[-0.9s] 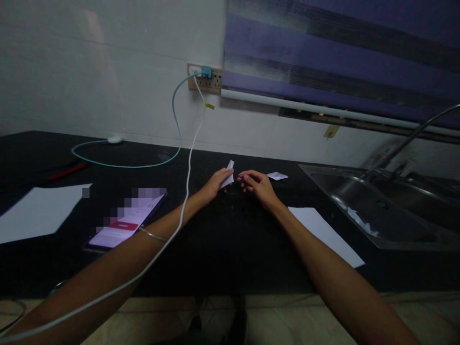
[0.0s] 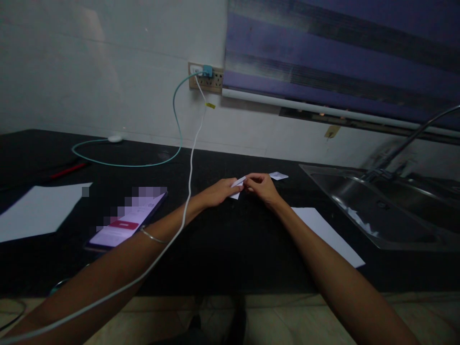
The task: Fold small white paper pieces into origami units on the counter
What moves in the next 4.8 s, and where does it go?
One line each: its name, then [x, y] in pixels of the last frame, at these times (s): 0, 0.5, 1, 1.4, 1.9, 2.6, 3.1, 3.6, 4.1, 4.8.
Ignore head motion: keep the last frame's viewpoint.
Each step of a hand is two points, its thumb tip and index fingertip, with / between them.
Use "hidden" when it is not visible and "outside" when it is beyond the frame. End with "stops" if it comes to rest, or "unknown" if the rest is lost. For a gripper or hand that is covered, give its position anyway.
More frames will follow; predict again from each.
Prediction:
folded white origami paper: [238, 187] [238, 190] [235, 182] [236, 182] [237, 185] [238, 181] [237, 181] [242, 184] [243, 174] [240, 181]
left hand: [244, 189]/[243, 193] [245, 188]/[243, 194] [236, 178]/[233, 187] [238, 177]/[236, 187] [239, 181]/[237, 191] [217, 182]/[204, 179] [215, 179]/[201, 176] [240, 182]/[235, 192] [241, 178]/[239, 191] [241, 182]/[244, 178]
right hand: [243, 181]/[242, 184] [240, 184]/[242, 186] [246, 173]/[246, 174] [242, 176]/[240, 177] [239, 180]/[239, 184] [246, 173]/[247, 179] [246, 174]/[246, 178] [245, 175]/[246, 180] [245, 173]/[253, 179] [240, 179]/[243, 185]

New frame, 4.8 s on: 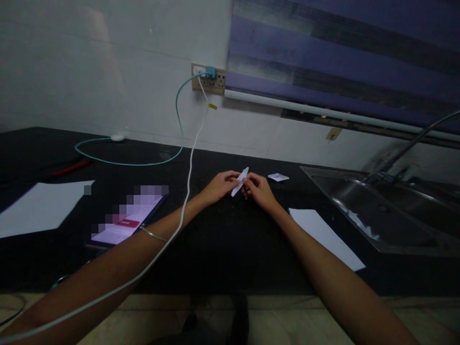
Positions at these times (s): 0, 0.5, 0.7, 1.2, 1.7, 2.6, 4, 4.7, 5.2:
folded white origami paper: [240, 181] [240, 180] [241, 184] [239, 182] [239, 183] [241, 189] [240, 171] [240, 176] [240, 177]
left hand: [242, 183]/[245, 178] [237, 184]/[240, 185] [234, 181]/[237, 181] [236, 178]/[237, 177] [243, 183]/[244, 186] [245, 182]/[240, 198] [239, 177]/[240, 170] [238, 173]/[239, 173] [237, 175]/[237, 176]
right hand: [241, 179]/[243, 185] [240, 186]/[244, 188] [245, 185]/[249, 188] [246, 180]/[246, 180] [246, 182]/[242, 177] [241, 179]/[240, 181] [246, 177]/[245, 171] stops

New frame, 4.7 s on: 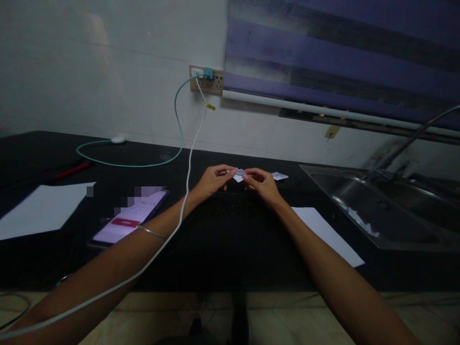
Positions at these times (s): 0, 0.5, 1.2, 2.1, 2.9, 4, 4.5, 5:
folded white origami paper: [239, 175] [238, 176] [239, 177] [237, 185] [238, 183] [239, 174] [240, 177] [238, 185]
left hand: [237, 173]/[237, 173] [236, 174]/[236, 175] [238, 175]/[238, 177] [238, 179]/[235, 185] [243, 182]/[236, 199] [236, 177]/[238, 178] [235, 177]/[241, 172] [239, 174]/[241, 191]
right hand: [243, 177]/[243, 174] [244, 176]/[245, 174] [244, 176]/[245, 173] [240, 177]/[238, 182] [242, 178]/[240, 179] [244, 176]/[245, 167] [246, 176]/[244, 171] [244, 181]/[239, 179]

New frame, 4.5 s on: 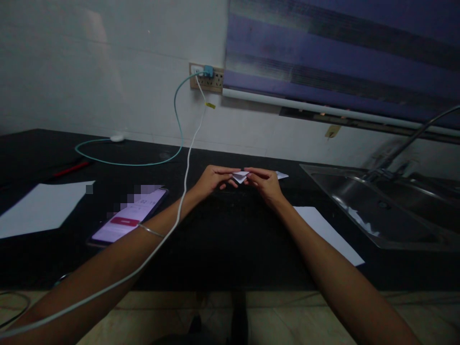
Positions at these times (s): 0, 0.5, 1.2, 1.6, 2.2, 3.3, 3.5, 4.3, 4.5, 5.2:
folded white origami paper: [240, 176] [238, 183] [238, 186] [237, 185] [235, 182] [237, 182] [237, 184] stops
left hand: [235, 176]/[241, 171] [240, 172]/[241, 190] [243, 183]/[234, 198] [242, 181]/[240, 196] [243, 186]/[235, 194] [240, 176]/[235, 197] [239, 179]/[239, 200] [241, 182]/[241, 201] [240, 179]/[240, 200] [246, 185]/[246, 197]
right hand: [247, 175]/[245, 170] [245, 180]/[239, 177] [241, 178]/[239, 180] [240, 178]/[239, 182] [242, 175]/[243, 187] [238, 184]/[237, 183] [239, 187]/[237, 184] [238, 191]/[237, 187] stops

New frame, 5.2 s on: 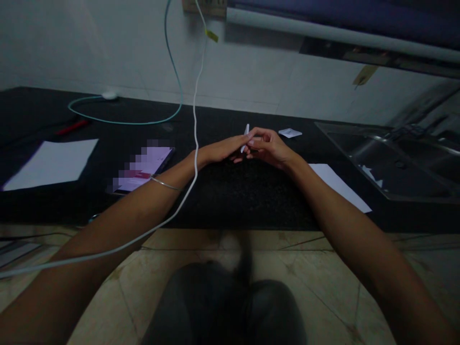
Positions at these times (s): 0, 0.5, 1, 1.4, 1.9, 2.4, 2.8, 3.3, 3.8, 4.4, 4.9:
folded white origami paper: [245, 138] [248, 139] [253, 137] [244, 136] [239, 143] [244, 143] [243, 144] [242, 144] [243, 142] [250, 128] [249, 125]
left hand: [259, 135]/[257, 152] [254, 147]/[253, 152] [253, 140]/[249, 151] [256, 130]/[245, 150] [252, 146]/[242, 159] [250, 141]/[241, 159] [253, 138]/[242, 159] [247, 133]/[241, 152] [247, 134]/[243, 147] [241, 118]/[241, 130] [255, 128]/[250, 141]
right hand: [247, 143]/[248, 140] [250, 144]/[252, 146] [253, 143]/[256, 146] [246, 142]/[250, 143] [244, 139]/[245, 144] [246, 139]/[246, 146] [246, 139]/[246, 144] [244, 138]/[243, 145] [246, 135]/[244, 143] [259, 125]/[258, 130] [258, 125]/[261, 129]

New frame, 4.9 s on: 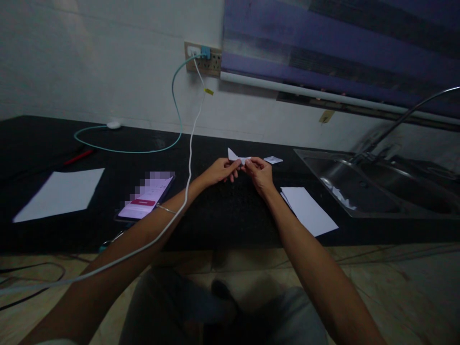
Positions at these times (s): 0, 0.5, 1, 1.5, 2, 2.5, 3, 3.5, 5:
folded white origami paper: [239, 158] [237, 159] [236, 161] [237, 164] [242, 166] [238, 169] [237, 171] [248, 171] [277, 164]
left hand: [243, 161]/[239, 170] [239, 159]/[236, 170] [241, 161]/[238, 172] [233, 153]/[238, 174] [237, 167]/[239, 171] [237, 164]/[237, 174] [238, 169]/[236, 178] [240, 164]/[237, 175] [238, 173]/[240, 178]
right hand: [245, 160]/[248, 161] [247, 160]/[249, 160] [239, 164]/[240, 162] [241, 165]/[241, 164] [241, 168]/[239, 164] [239, 172]/[237, 171] [240, 171]/[236, 173] [250, 170]/[248, 171] [291, 203]/[291, 200]

